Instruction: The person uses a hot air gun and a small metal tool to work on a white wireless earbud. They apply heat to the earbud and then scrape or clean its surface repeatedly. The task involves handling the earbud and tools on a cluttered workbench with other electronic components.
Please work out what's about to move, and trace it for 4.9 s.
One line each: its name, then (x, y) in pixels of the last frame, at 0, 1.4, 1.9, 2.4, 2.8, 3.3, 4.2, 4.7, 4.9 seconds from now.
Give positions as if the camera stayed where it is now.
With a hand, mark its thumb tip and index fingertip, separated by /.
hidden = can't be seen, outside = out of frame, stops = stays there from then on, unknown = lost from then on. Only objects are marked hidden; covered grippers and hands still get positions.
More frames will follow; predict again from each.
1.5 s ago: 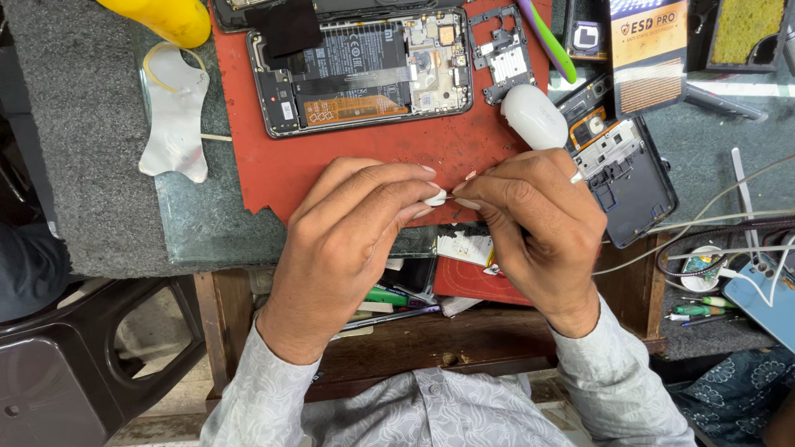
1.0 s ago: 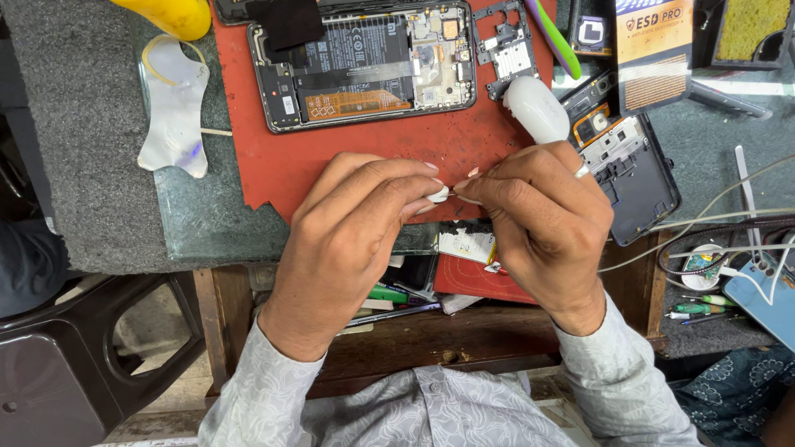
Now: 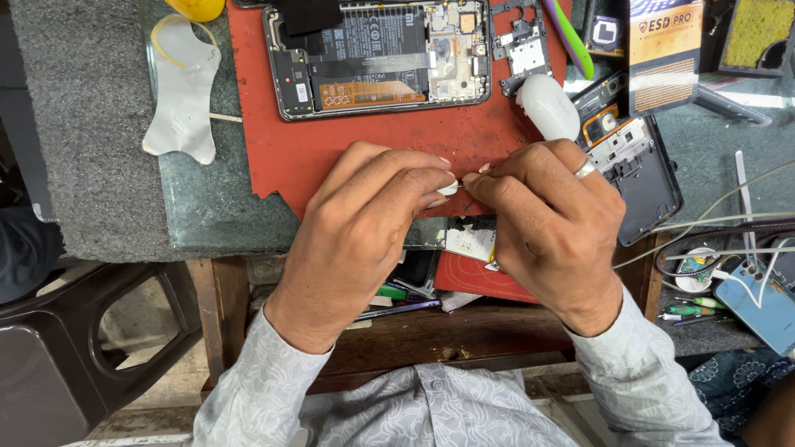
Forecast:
white wireless earbud: (448, 187) (449, 188) (447, 187) (445, 184) (445, 195) (454, 181) (456, 170) stops
small metal scalpel blade: (461, 181) (462, 183) (459, 180) (458, 176) (497, 184) (479, 179) (467, 177) stops
left hand: (427, 196)/(442, 173) (419, 193)/(440, 175) (416, 194)/(439, 171) (421, 194)/(439, 168) (438, 215)/(446, 175) (441, 206)/(457, 168) (443, 184)/(450, 151) stops
right hand: (495, 188)/(470, 178) (484, 186)/(471, 179) (471, 183)/(468, 179) (487, 183)/(476, 175) (519, 191)/(522, 176) (505, 178)/(495, 168) (488, 180)/(485, 166) stops

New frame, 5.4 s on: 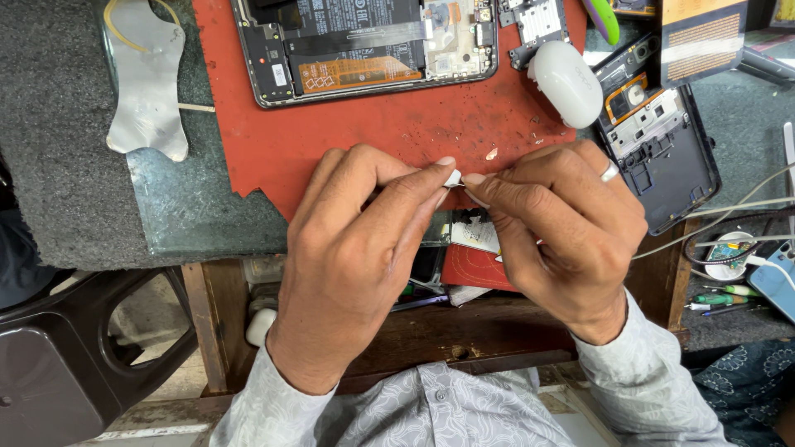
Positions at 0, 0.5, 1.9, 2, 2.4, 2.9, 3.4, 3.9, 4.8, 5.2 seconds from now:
white wireless earbud: (452, 179) (453, 176) (440, 180) (438, 179) (438, 175) (440, 176) (447, 181) (445, 182) (554, 91) (528, 124)
small metal scalpel blade: (463, 185) (464, 182) (466, 192) (459, 185) (454, 185) (454, 183) (461, 189) (471, 178) (590, 165) (578, 153)
left hand: (440, 197)/(445, 160) (443, 192)/(445, 159) (434, 192)/(438, 156) (428, 200)/(430, 168) (439, 186)/(436, 148) (435, 195)/(432, 159) (441, 199)/(439, 163) (437, 205)/(436, 174) (551, 133)/(550, 65) (516, 159)/(540, 90)
right hand: (502, 191)/(477, 173) (501, 191)/(477, 177) (489, 184)/(497, 167) (486, 176)/(484, 160) (476, 177)/(479, 162) (483, 179)/(476, 162) (490, 185)/(481, 166) (487, 186)/(499, 163) (603, 162)/(634, 158) (585, 150)/(611, 139)

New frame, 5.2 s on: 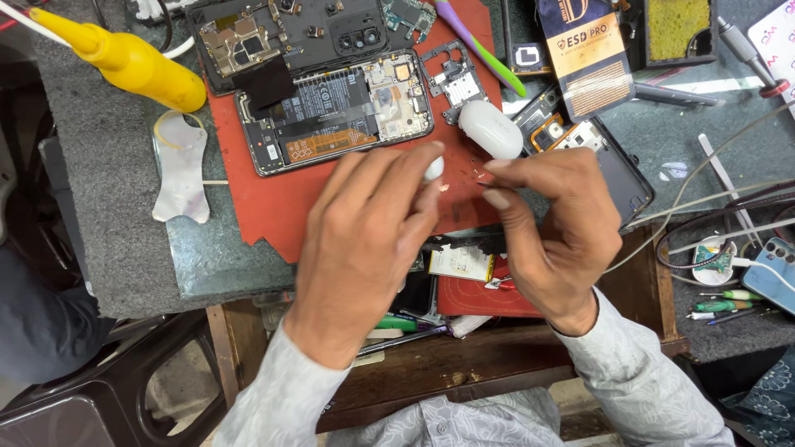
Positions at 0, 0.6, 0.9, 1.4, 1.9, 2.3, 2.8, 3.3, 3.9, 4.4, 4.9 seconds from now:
white wireless earbud: (434, 168) (422, 183) (423, 180) (423, 180) (423, 181) (422, 180) (419, 184) (414, 187) stops
small metal scalpel blade: (486, 184) (439, 187) (438, 184) (437, 183) (436, 184) (434, 185) (432, 187) (429, 189) stops
left hand: (434, 193)/(433, 144) (431, 205)/(414, 164) (429, 205)/(415, 161) (429, 204)/(415, 160) (429, 205)/(415, 161) (421, 200)/(417, 160) (413, 198)/(409, 170) (408, 201)/(407, 172) (402, 197)/(403, 180) (394, 197)/(399, 175) (394, 197)/(400, 178)
right hand: (494, 181)/(503, 171) (458, 192)/(457, 179) (459, 191)/(454, 174) (458, 191)/(454, 177) (457, 193)/(452, 176) (450, 198)/(447, 179) (450, 197)/(444, 184) (456, 199)/(442, 189) (454, 203)/(428, 190) (458, 196)/(431, 186) (471, 205)/(433, 191)

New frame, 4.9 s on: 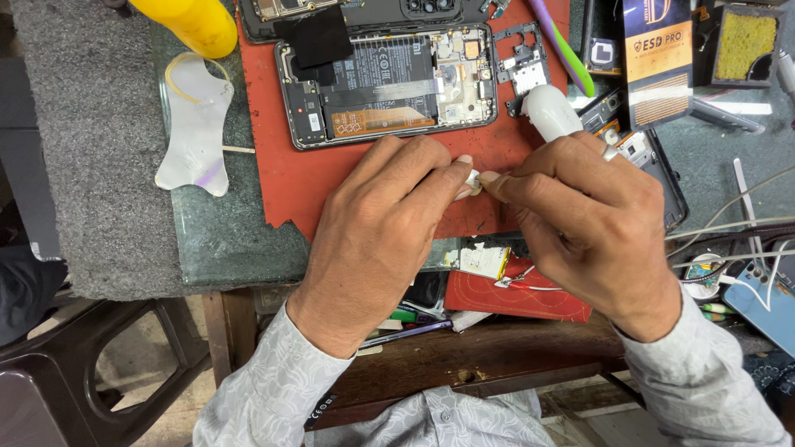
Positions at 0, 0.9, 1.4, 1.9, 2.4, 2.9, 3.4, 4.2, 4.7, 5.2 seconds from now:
small metal scalpel blade: (481, 181) (480, 176) (491, 161) (490, 165) (492, 171) (483, 175) hidden hidden hidden (491, 151)
left hand: (450, 186)/(461, 166) (457, 190)/(464, 164) (461, 192)/(469, 153) (463, 196)/(471, 154) (465, 195)/(473, 159) (458, 190)/(465, 160) (456, 187)/(462, 161) (458, 184)/(460, 164) (449, 190)/(459, 157) (465, 193)/(462, 163)
right hand: (529, 203)/(496, 183) (519, 186)/(496, 176) (513, 172)/(508, 160) (513, 176)/(505, 168) (515, 175)/(505, 174) (518, 188)/(504, 182) (527, 198)/(497, 181) (526, 197)/(498, 186) (504, 174)/(492, 173) (540, 168)/(511, 142)

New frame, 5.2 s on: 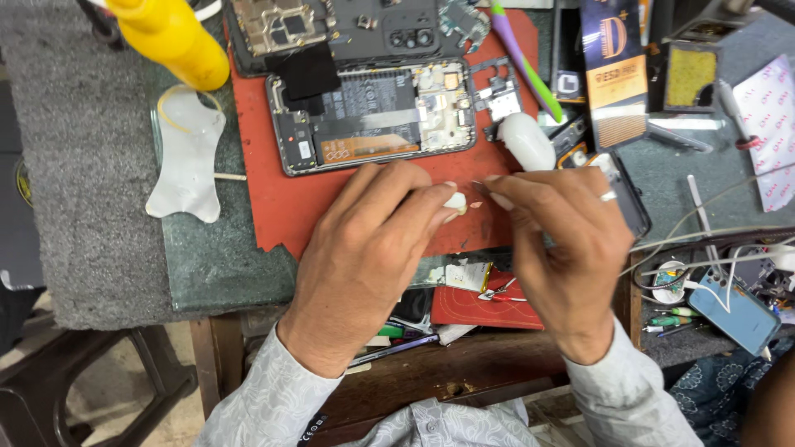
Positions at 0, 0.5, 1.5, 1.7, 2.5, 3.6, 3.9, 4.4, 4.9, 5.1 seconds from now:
white wireless earbud: (456, 202) (389, 268) (446, 183) (448, 223) (407, 252) (470, 202) (408, 230) (417, 242) (402, 243) (392, 250)
small metal scalpel blade: (478, 185) (512, 201) stops
black hot air gun with hose: hidden hidden hidden hidden (378, 384) (750, 340) (622, 318) (584, 307) (580, 319) (576, 309)
left hand: (451, 216)/(448, 188) (401, 197)/(404, 165) (433, 196)/(425, 140) (437, 227)/(423, 194) (423, 430)/(500, 381) (414, 209)/(444, 167) (385, 230)/(396, 190) (387, 247)/(405, 193) (391, 252)/(385, 203) (393, 257)/(373, 202)
right hand: (521, 192)/(494, 168) outside outside outside outside outside/(769, 330) (686, 369)/(643, 299) (627, 350)/(628, 287) (623, 356)/(622, 293) (619, 347)/(616, 289)

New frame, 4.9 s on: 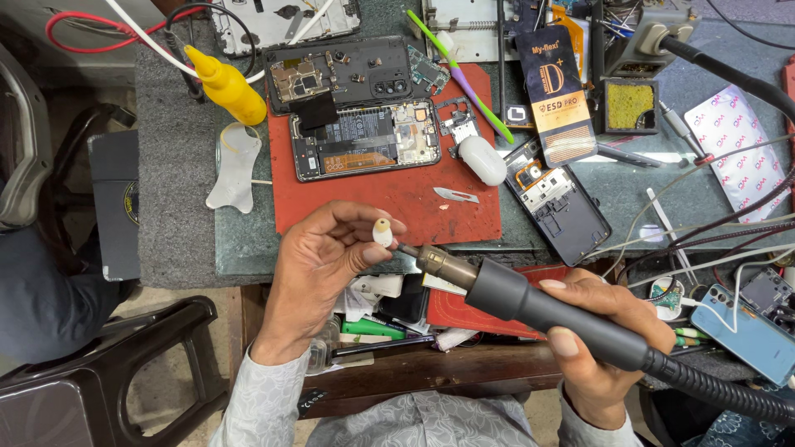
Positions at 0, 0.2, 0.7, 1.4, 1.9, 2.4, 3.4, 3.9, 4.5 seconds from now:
white wireless earbud: (383, 232) (373, 233) (367, 210) (374, 202) (375, 203) (375, 205) (377, 217) stops
black hot air gun with hose: (528, 304) (529, 299) (529, 283) (487, 266) (480, 258) (481, 259) (490, 268) (480, 261) (478, 272)
left hand: (386, 252)/(383, 217) (385, 252)/(372, 214) (364, 215)/(369, 190) (364, 211)/(367, 194) (363, 212)/(366, 196) (363, 213)/(367, 197) (371, 218)/(364, 205) (361, 220)/(347, 198) (365, 222)/(345, 184)
right hand: (557, 329)/(563, 286) (558, 325)/(562, 285) (552, 303)/(558, 273) (499, 280)/(512, 250) (487, 273)/(502, 242) (490, 272)/(504, 241) (503, 280)/(513, 253) (493, 274)/(505, 249) (491, 285)/(503, 255)

